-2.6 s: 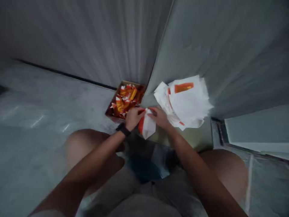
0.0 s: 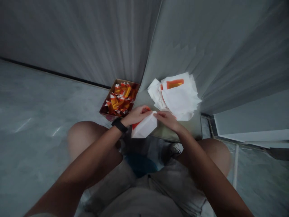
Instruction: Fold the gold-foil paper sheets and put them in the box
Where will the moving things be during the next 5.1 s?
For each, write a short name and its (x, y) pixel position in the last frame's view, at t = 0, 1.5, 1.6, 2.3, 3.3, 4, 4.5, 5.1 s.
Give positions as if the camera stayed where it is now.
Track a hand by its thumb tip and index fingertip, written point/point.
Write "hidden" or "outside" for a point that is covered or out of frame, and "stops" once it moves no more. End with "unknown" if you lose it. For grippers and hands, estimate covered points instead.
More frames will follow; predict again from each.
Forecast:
folded gold-foil paper ingot: (144, 125) (160, 125) (162, 125) (161, 125) (160, 120) (159, 121) stops
left hand: (153, 111)/(151, 113) (163, 112)/(162, 110) (164, 113)/(164, 110) (165, 112)/(164, 114) (164, 109)/(163, 112) (160, 110)/(162, 110) (163, 111)/(160, 113) (165, 110)/(163, 111)
right hand: (154, 113)/(158, 120) (164, 111)/(161, 109) (164, 110)/(161, 108) (163, 107)/(162, 110) (165, 105)/(164, 106) (163, 106)/(162, 108) (164, 105)/(162, 108) (165, 105)/(164, 109)

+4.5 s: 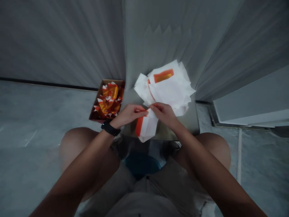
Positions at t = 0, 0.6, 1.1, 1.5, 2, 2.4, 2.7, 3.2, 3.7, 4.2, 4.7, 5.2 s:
folded gold-foil paper ingot: (146, 125) (148, 126) (138, 126) (137, 128) (134, 128) (133, 129) (133, 128) (137, 124) (139, 128) (140, 136) (151, 144) (151, 150)
left hand: (149, 113)/(148, 115) (151, 111)/(151, 112) (131, 113)/(128, 110) (125, 119)/(123, 119) (123, 121)/(123, 119) (119, 130)/(126, 124) (121, 133)/(126, 125) (127, 121)/(127, 118) (132, 132)/(136, 124) (133, 137)/(138, 136) (144, 143)/(144, 131) (140, 148)/(142, 137)
right hand: (150, 106)/(149, 108) (150, 107)/(151, 110) (159, 135)/(160, 126) (151, 142)/(149, 134) (148, 136)/(146, 131) (142, 139)/(141, 133) (145, 137)/(142, 134) (148, 129)/(148, 125) (144, 135)/(142, 127) (152, 136)/(148, 135) (167, 147)/(162, 139) (170, 153)/(163, 147)

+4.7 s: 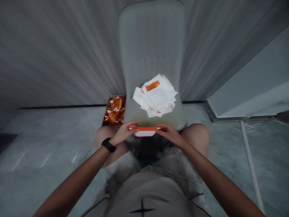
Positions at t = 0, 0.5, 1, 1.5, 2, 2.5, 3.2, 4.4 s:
folded gold-foil paper ingot: (145, 131) (146, 135) (145, 137) (146, 136) (147, 135) (144, 129) (147, 122) (143, 129)
left hand: (140, 130)/(141, 124) (139, 135)/(140, 129) (139, 136)/(140, 130) (138, 134)/(140, 129) (135, 131)/(139, 126) (136, 124)/(138, 123) (133, 124)/(133, 126) (146, 133)/(147, 141)
right hand: (155, 131)/(153, 127) (157, 133)/(153, 132) (158, 134)/(154, 133) (157, 133)/(156, 135) (160, 133)/(159, 135) (157, 134)/(155, 132) (156, 134)/(153, 131) (147, 134)/(144, 136)

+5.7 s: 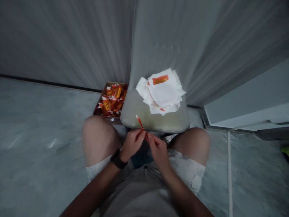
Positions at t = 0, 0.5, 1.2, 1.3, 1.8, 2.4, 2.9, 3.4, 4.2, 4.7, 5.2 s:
folded gold-foil paper ingot: (143, 128) (142, 127) (147, 119) (149, 114) (150, 92) (146, 97) (145, 101) (147, 99) (148, 101) (149, 99) (152, 102)
left hand: (145, 131)/(143, 139) (144, 130)/(141, 139) (149, 119)/(145, 128) (151, 113)/(147, 122) (150, 89)/(146, 99) (147, 96)/(146, 104) (145, 97)/(144, 102) (146, 96)/(147, 101) (145, 98)/(143, 105) (148, 95)/(143, 102) (151, 98)/(146, 105)
right hand: (148, 134)/(143, 132) (145, 134)/(144, 129) (150, 121)/(147, 119) (151, 116)/(149, 113) (152, 89)/(147, 92) (150, 93)/(147, 101) (148, 101)/(147, 105) (150, 100)/(150, 104) (152, 100)/(150, 103) (154, 97)/(153, 104) (156, 96)/(153, 101)

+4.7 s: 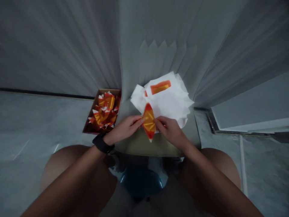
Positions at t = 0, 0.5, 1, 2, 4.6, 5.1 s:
folded gold-foil paper ingot: (149, 122) (151, 126) (150, 126) (149, 112) (91, 130) (91, 130)
left hand: (146, 119)/(141, 127) (151, 122)/(145, 130) (148, 116)/(143, 124) (148, 120)/(147, 126) (157, 162)/(151, 163) unknown
right hand: (155, 119)/(155, 127) (157, 117)/(154, 123) (157, 116)/(155, 124) (155, 119)/(157, 127) (174, 142)/(168, 137) (122, 167)/(132, 145)

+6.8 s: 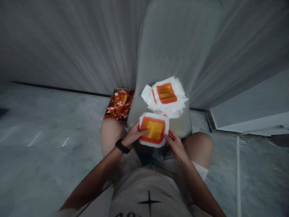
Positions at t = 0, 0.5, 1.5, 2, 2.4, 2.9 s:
white paper sheet with gold-foil square: (153, 130) (152, 124) (151, 121) (146, 118) (144, 117) (144, 122)
left hand: (150, 130)/(149, 122) (138, 121)/(140, 118) (132, 125)/(132, 115) (134, 123)/(136, 123) (133, 117)/(133, 110) (137, 128)/(140, 123)
right hand: (164, 134)/(164, 129) (164, 122)/(161, 121) (159, 133)/(156, 128) (154, 128)/(153, 127) (150, 115)/(151, 108) (148, 130)/(146, 123)

